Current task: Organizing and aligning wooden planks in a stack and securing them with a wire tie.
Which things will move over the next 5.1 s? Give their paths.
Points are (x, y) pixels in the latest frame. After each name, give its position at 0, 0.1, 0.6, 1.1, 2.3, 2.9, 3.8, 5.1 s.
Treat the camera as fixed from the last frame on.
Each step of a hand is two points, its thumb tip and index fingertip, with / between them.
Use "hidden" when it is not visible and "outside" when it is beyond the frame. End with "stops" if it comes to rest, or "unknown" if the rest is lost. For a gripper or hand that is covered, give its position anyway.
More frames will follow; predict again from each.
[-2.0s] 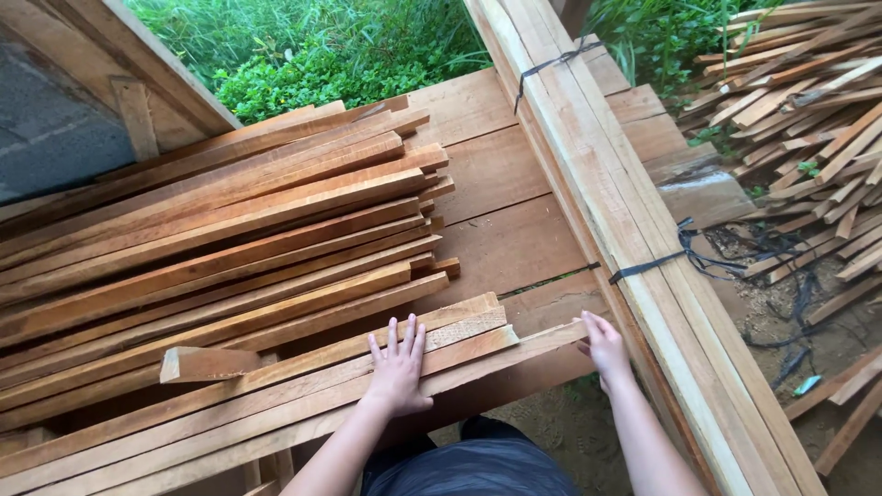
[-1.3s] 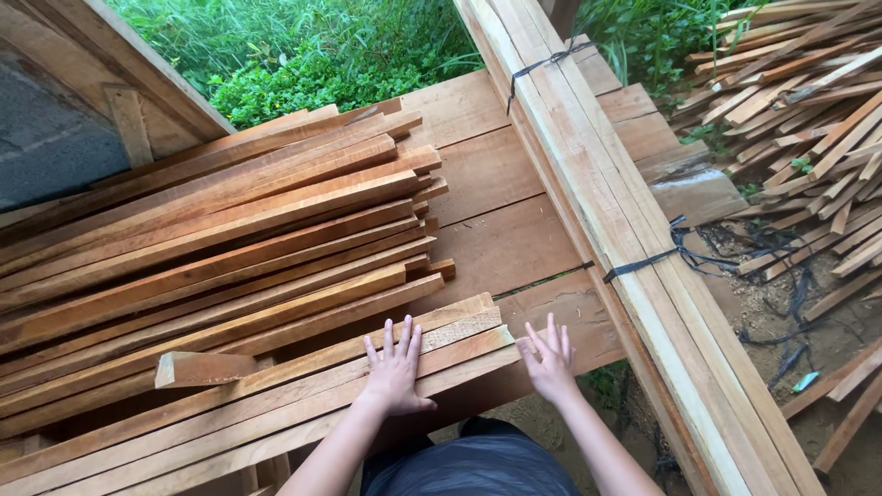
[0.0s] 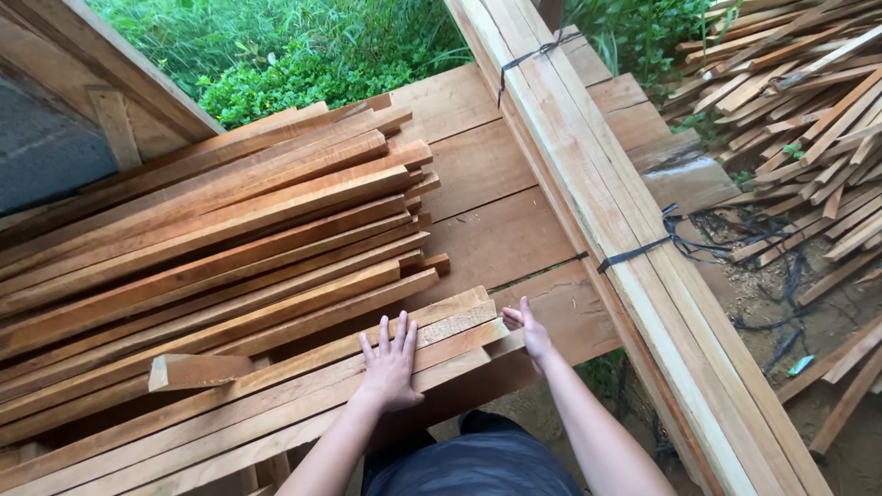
stack of long pale wooden planks: (262, 415) (262, 417) (264, 413) (259, 412) (253, 420) (252, 414) (253, 405) (231, 427)
right hand: (527, 300)/(502, 311) (523, 304)/(498, 311) (520, 306)/(498, 310) (461, 369)/(465, 364) (502, 283)/(484, 300) (489, 282)/(482, 301) (508, 290)/(479, 312) (451, 289)/(462, 274)

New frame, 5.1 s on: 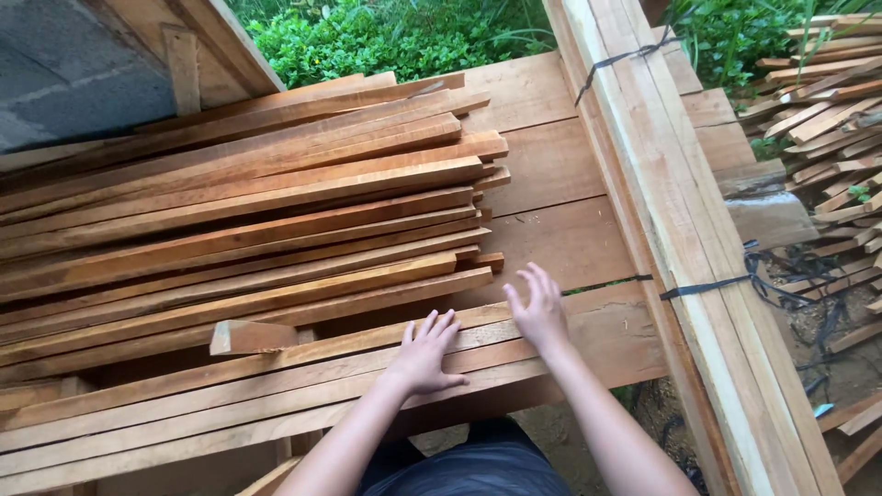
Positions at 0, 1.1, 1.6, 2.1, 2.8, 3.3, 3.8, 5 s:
stack of long pale wooden planks: (276, 397) (167, 423) (137, 430) (79, 439) (98, 437) (97, 439) (104, 436) (90, 437)
left hand: (466, 386)/(457, 324) (251, 435)/(209, 375) (224, 446)/(198, 384) (143, 471)/(85, 423) (92, 466)/(65, 424) (96, 469)/(73, 430) (93, 485)/(118, 484) (53, 449)/(115, 431)
right hand: (507, 289)/(518, 275) (310, 391)/(346, 343) (311, 387)/(344, 338) (79, 482)/(109, 414) (165, 452)/(122, 407) (156, 467)/(98, 409) (97, 418)/(135, 373) (110, 414)/(175, 375)

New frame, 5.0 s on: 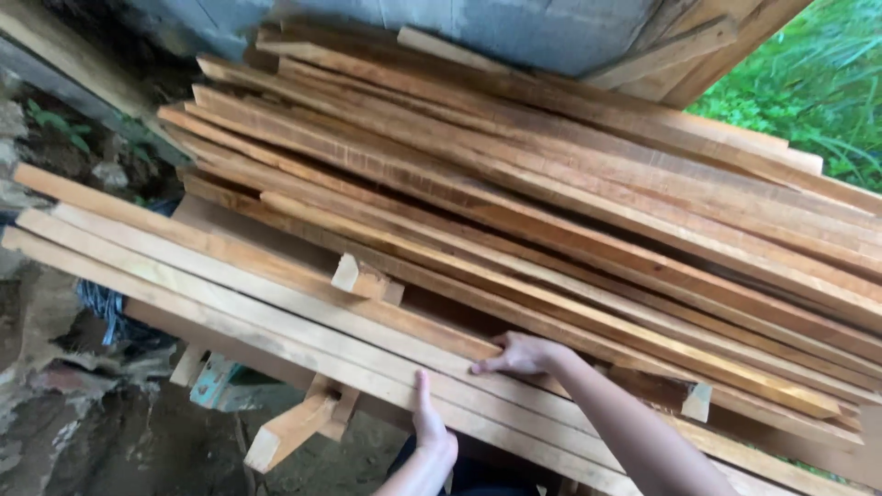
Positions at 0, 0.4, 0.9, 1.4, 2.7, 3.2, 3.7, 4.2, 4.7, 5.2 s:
stack of long pale wooden planks: (427, 372) (449, 376) (425, 374) (347, 348) (311, 342) (299, 344) (309, 341) (307, 338) (312, 337) (331, 341)
left hand: (416, 374)/(436, 373) (429, 374)/(439, 376) (297, 448)/(306, 438) (255, 330)/(281, 338) (241, 333)/(275, 324) (197, 330)/(248, 327) (206, 336)/(251, 324) (170, 326)/(226, 314) (249, 333)/(285, 328) (254, 330)/(295, 330)
right hand: (477, 372)/(494, 348) (482, 373)/(504, 344) (358, 368)/(354, 350) (263, 302)/(311, 282) (198, 248)/(242, 263) (197, 253)/(259, 270) (250, 262)/(295, 276) (245, 256)/(285, 274) (248, 268)/(292, 287) (264, 297)/(291, 267)

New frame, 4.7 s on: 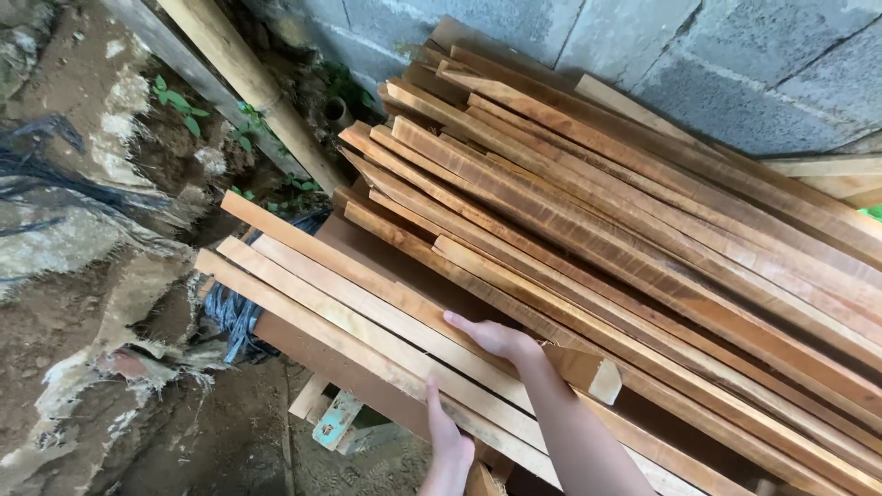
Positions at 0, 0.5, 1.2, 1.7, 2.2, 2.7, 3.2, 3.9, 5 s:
stack of long pale wooden planks: (496, 400) (514, 406) outside (657, 495) outside (654, 492) (641, 475) stops
left hand: (430, 381)/(449, 375) (430, 377)/(454, 376) outside/(676, 491) outside/(675, 474) outside outside/(683, 472) outside/(680, 469) outside/(679, 462) outside/(683, 461)
right hand: (449, 317)/(464, 332) (459, 350)/(478, 317) outside outside outside outside outside outside outside

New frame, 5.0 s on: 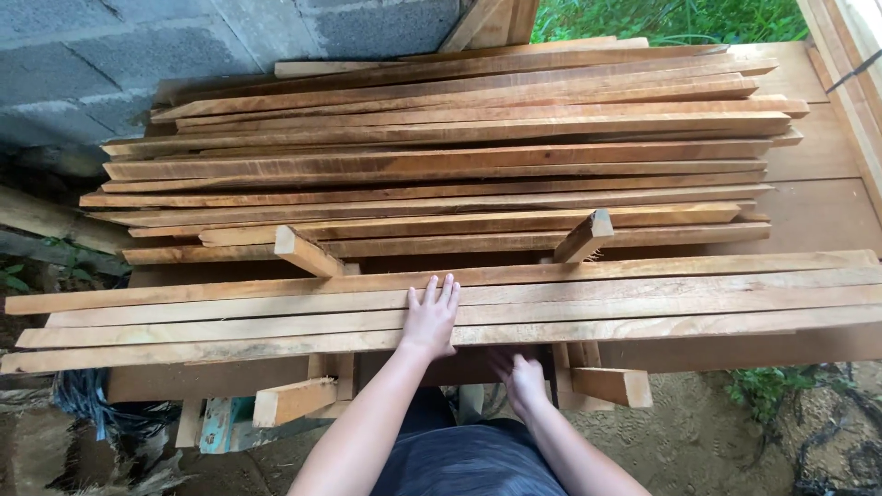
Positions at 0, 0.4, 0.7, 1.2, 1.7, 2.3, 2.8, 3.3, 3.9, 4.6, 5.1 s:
stack of long pale wooden planks: (448, 310) (449, 310) (456, 312) (454, 317) (445, 323) (447, 336) (440, 339) (442, 338) (440, 330) (452, 336) (459, 329)
left hand: (449, 349)/(455, 282) (444, 345)/(452, 283) (444, 342)/(456, 285) (450, 291)/(433, 271) (453, 294)/(434, 297) (446, 292)/(422, 312) (455, 307)/(442, 309) (455, 307)/(442, 308) (462, 294)/(443, 303) (462, 320)/(446, 292) (439, 372)/(443, 305)
right hand: (514, 356)/(507, 348) (517, 343)/(503, 340) (511, 323)/(495, 332) (476, 274)/(496, 249) (461, 287)/(495, 295) (454, 290)/(492, 299) (463, 300)/(494, 306) (458, 295)/(483, 304) (469, 285)/(490, 292) (486, 284)/(497, 296) (463, 370)/(484, 290)

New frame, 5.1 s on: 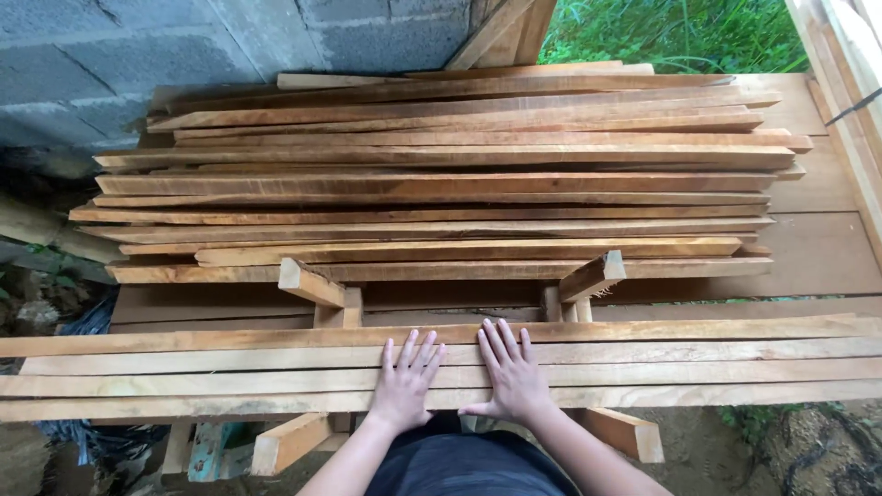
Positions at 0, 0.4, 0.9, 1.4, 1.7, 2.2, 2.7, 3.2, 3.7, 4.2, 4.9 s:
stack of long pale wooden planks: (455, 368) (451, 368) (433, 368) (409, 373) (384, 370) (300, 389) (281, 380) (272, 384) (266, 384) (266, 379) (222, 359)
left hand: (432, 408)/(440, 344) (434, 405)/(440, 345) (434, 401)/(442, 342) (435, 428)/(426, 387) (311, 465)/(323, 463) (229, 401)/(243, 413) (231, 401)/(261, 414) (207, 399)/(241, 400) (208, 395)/(241, 396) (211, 395)/(254, 393) (95, 452)/(106, 442)
right hand: (458, 412)/(483, 331) (464, 344)/(488, 318) (457, 320)/(494, 321) (450, 325)/(463, 306) (363, 354)/(369, 314) (236, 357)/(277, 347) (229, 362)/(265, 359) (206, 355)/(248, 349) (200, 354)/(242, 350) (199, 350)/(233, 340) (82, 457)/(101, 437)

